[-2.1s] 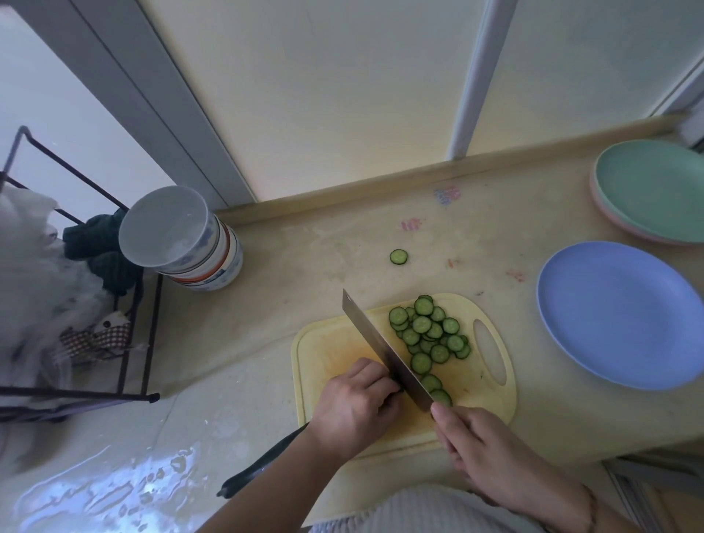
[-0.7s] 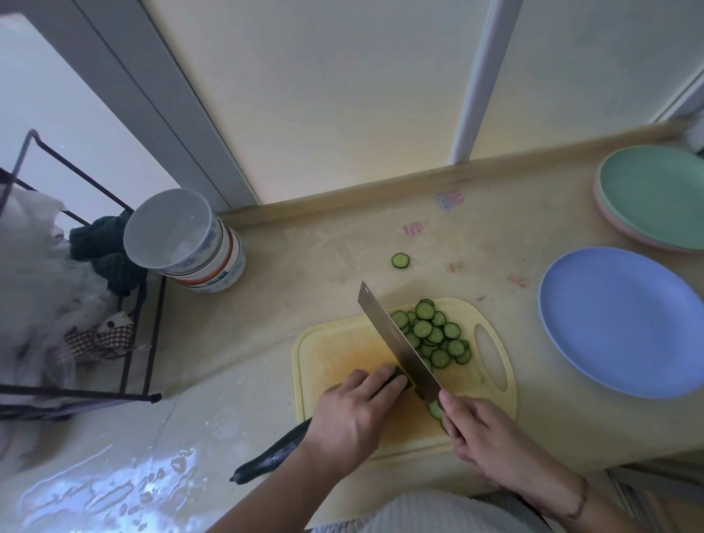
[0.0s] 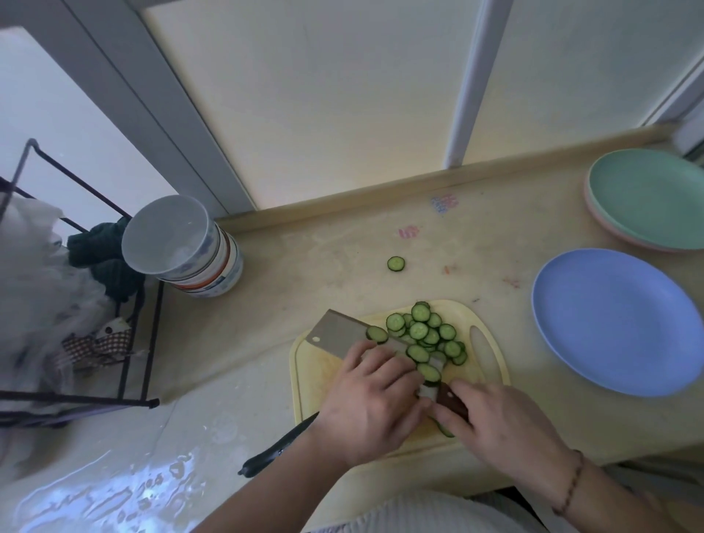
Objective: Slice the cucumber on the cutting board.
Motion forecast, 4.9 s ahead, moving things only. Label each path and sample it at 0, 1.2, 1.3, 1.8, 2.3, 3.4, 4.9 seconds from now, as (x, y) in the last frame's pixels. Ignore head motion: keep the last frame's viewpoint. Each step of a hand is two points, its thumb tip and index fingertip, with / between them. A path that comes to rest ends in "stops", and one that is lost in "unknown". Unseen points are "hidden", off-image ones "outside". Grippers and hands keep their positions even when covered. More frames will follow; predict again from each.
cleaver with brown handle: (380, 354) (389, 382) (390, 379) (451, 329) (437, 338) stops
round cucumber slice: (377, 334) hidden hidden (375, 353) stops
small bunch of cucumber slices: (445, 426) hidden hidden (452, 427) hidden hidden (367, 335)
left hand: (427, 393)/(417, 376) (411, 382)/(393, 354) (402, 381)/(398, 356) (431, 422)/(444, 405) (433, 444)/(446, 420) (432, 448)/(442, 418) (367, 336)/(372, 322)
right hand: (430, 408)/(459, 410) (438, 441)/(462, 431) (432, 427)/(460, 431) (487, 390)/(503, 420) (478, 397)/(495, 423) (473, 398)/(494, 423) (474, 393)/(501, 422)

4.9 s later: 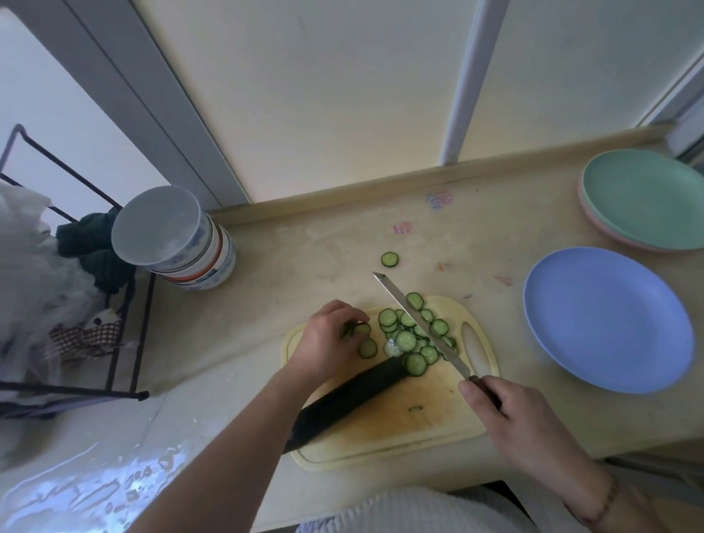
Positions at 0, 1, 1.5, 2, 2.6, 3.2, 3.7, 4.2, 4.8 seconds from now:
cleaver with brown handle: (427, 330) (405, 374) (405, 389) (402, 366) (405, 378) (395, 384) (382, 398) (385, 389) (379, 384)
long dark green cucumber: (327, 411) (307, 431) (299, 435) (305, 435) (311, 435) (308, 442) (300, 451) stops
left hand: (359, 331)/(365, 317) (373, 414)/(385, 384) (369, 420)/(380, 391) (371, 427)/(387, 393) (377, 420)/(398, 395) (374, 425)/(393, 399) (365, 429)/(379, 398) stops
right hand: (463, 388)/(489, 418) (449, 427)/(475, 463) (453, 419)/(481, 461) (452, 397)/(480, 431) (451, 428)/(476, 471) (438, 433)/(468, 477) (424, 442)/(459, 483) (431, 431)/(466, 473) (423, 422)/(456, 457)

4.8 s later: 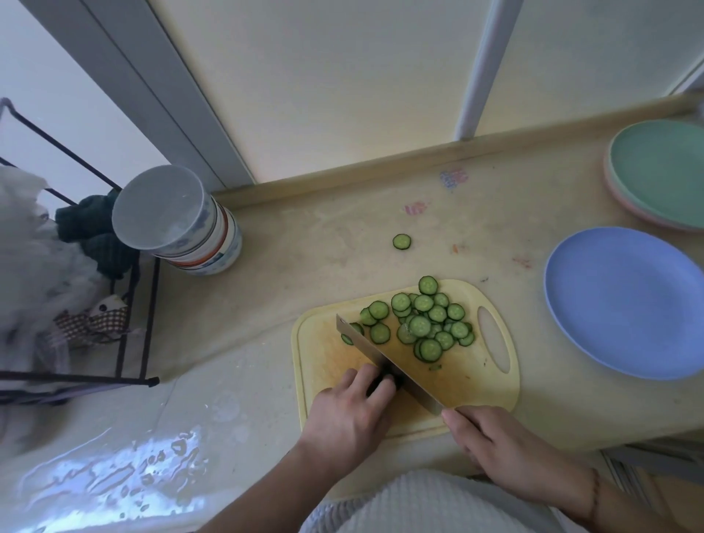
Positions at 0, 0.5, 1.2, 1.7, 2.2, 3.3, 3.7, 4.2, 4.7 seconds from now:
cleaver with brown handle: (394, 370) (408, 363) (437, 344) (450, 335) (478, 331) (489, 330) (478, 333) (419, 362) (421, 361)
long dark green cucumber: (318, 437) (314, 417) (317, 399) (317, 399) (317, 399) (317, 399) (317, 399) (313, 407) (322, 408)
small bunch of cucumber slices: (365, 320) (365, 320) (367, 317) (377, 314) (380, 308) (379, 309) (383, 308) stops
left hand: (381, 411)/(391, 385) (385, 396)/(400, 375) (357, 341)/(354, 318) (374, 330)/(384, 308) (421, 361)/(398, 343) (372, 346)/(377, 302) (376, 341)/(386, 305) (380, 392)/(386, 362) (389, 386)/(393, 358)
right hand: (441, 409)/(474, 445) (456, 407)/(488, 440) (483, 397)/(508, 439) (495, 390)/(519, 431) (518, 386)/(542, 429) (528, 387)/(551, 430) (519, 392)/(544, 435) (469, 406)/(494, 445) (468, 405)/(497, 442)

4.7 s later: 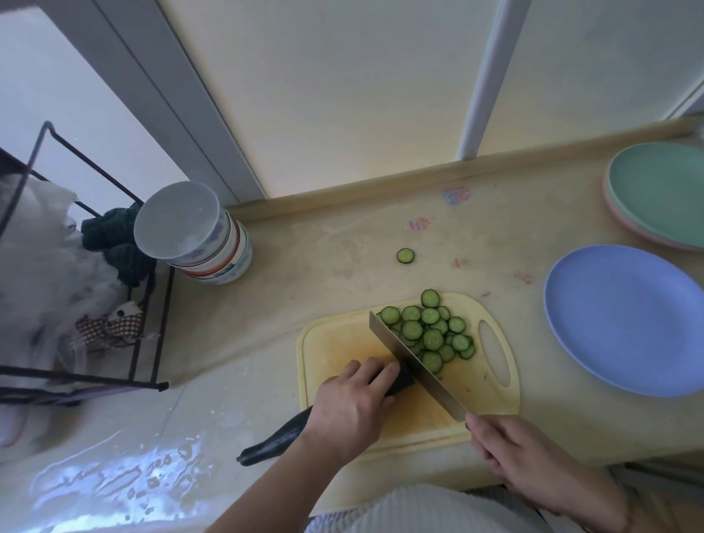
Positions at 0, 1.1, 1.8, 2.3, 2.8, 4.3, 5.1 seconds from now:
cleaver with brown handle: (421, 371) (409, 371) (400, 355) (393, 362) (387, 356) (385, 361) (382, 355)
right hand: (466, 416)/(494, 453) (457, 417)/(487, 460) (443, 405)/(470, 442) (440, 413)/(470, 446) (429, 397)/(454, 436) (430, 412)/(463, 448) (423, 400)/(449, 437)

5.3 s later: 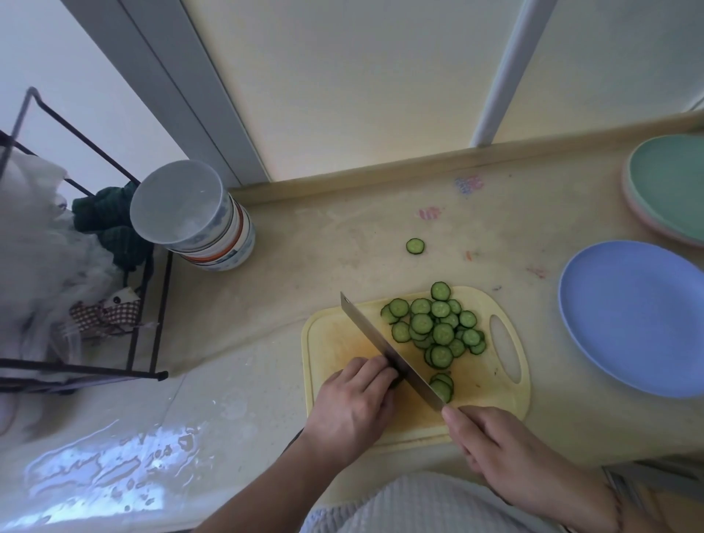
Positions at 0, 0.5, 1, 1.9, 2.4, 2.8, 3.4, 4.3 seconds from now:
cleaver with brown handle: (395, 357) (385, 351) (390, 351) (381, 347) (384, 354) (377, 350) (382, 353) (376, 343)
right hand: (445, 412)/(471, 448) (426, 398)/(450, 437) (439, 406)/(463, 442) (422, 393)/(448, 430) (433, 406)/(457, 440) (414, 393)/(444, 433) (430, 404)/(459, 439) (417, 386)/(446, 424)

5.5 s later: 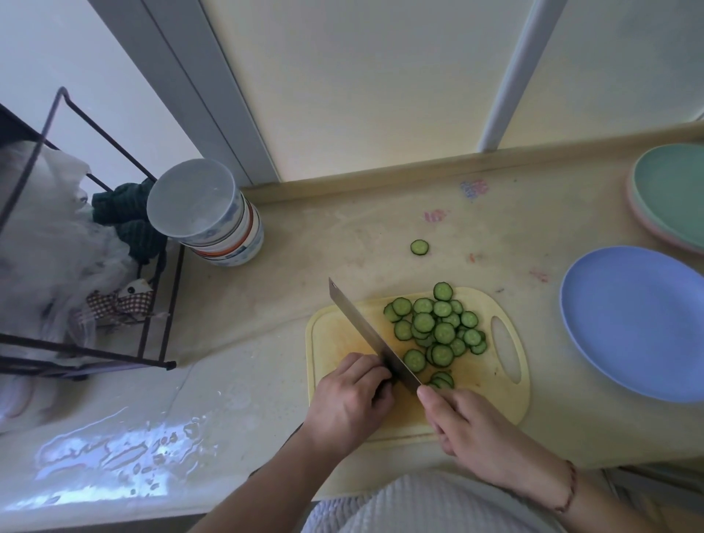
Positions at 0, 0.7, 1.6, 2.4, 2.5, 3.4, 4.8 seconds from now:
cleaver with brown handle: (377, 341) (371, 340) (385, 341) (386, 336) (384, 333) (351, 353) (493, 368)
long dark green cucumber: (320, 422) (319, 422) (324, 420) (323, 420) (322, 419) (339, 424) (339, 424)
pair of cucumber slices: hidden hidden (418, 369) (409, 356) (407, 351) (377, 344) (360, 320)
left hand: (386, 381)/(388, 376) (386, 380)/(388, 374) (383, 389)/(391, 372) (391, 390)/(393, 380) (386, 393)/(391, 386) (364, 347)/(367, 344) (392, 343)/(382, 327)
right hand: (418, 390)/(446, 425) (409, 382)/(433, 420) (427, 390)/(451, 426) (426, 386)/(455, 419) (427, 386)/(457, 416) (392, 381)/(418, 374) (566, 446)/(558, 439)

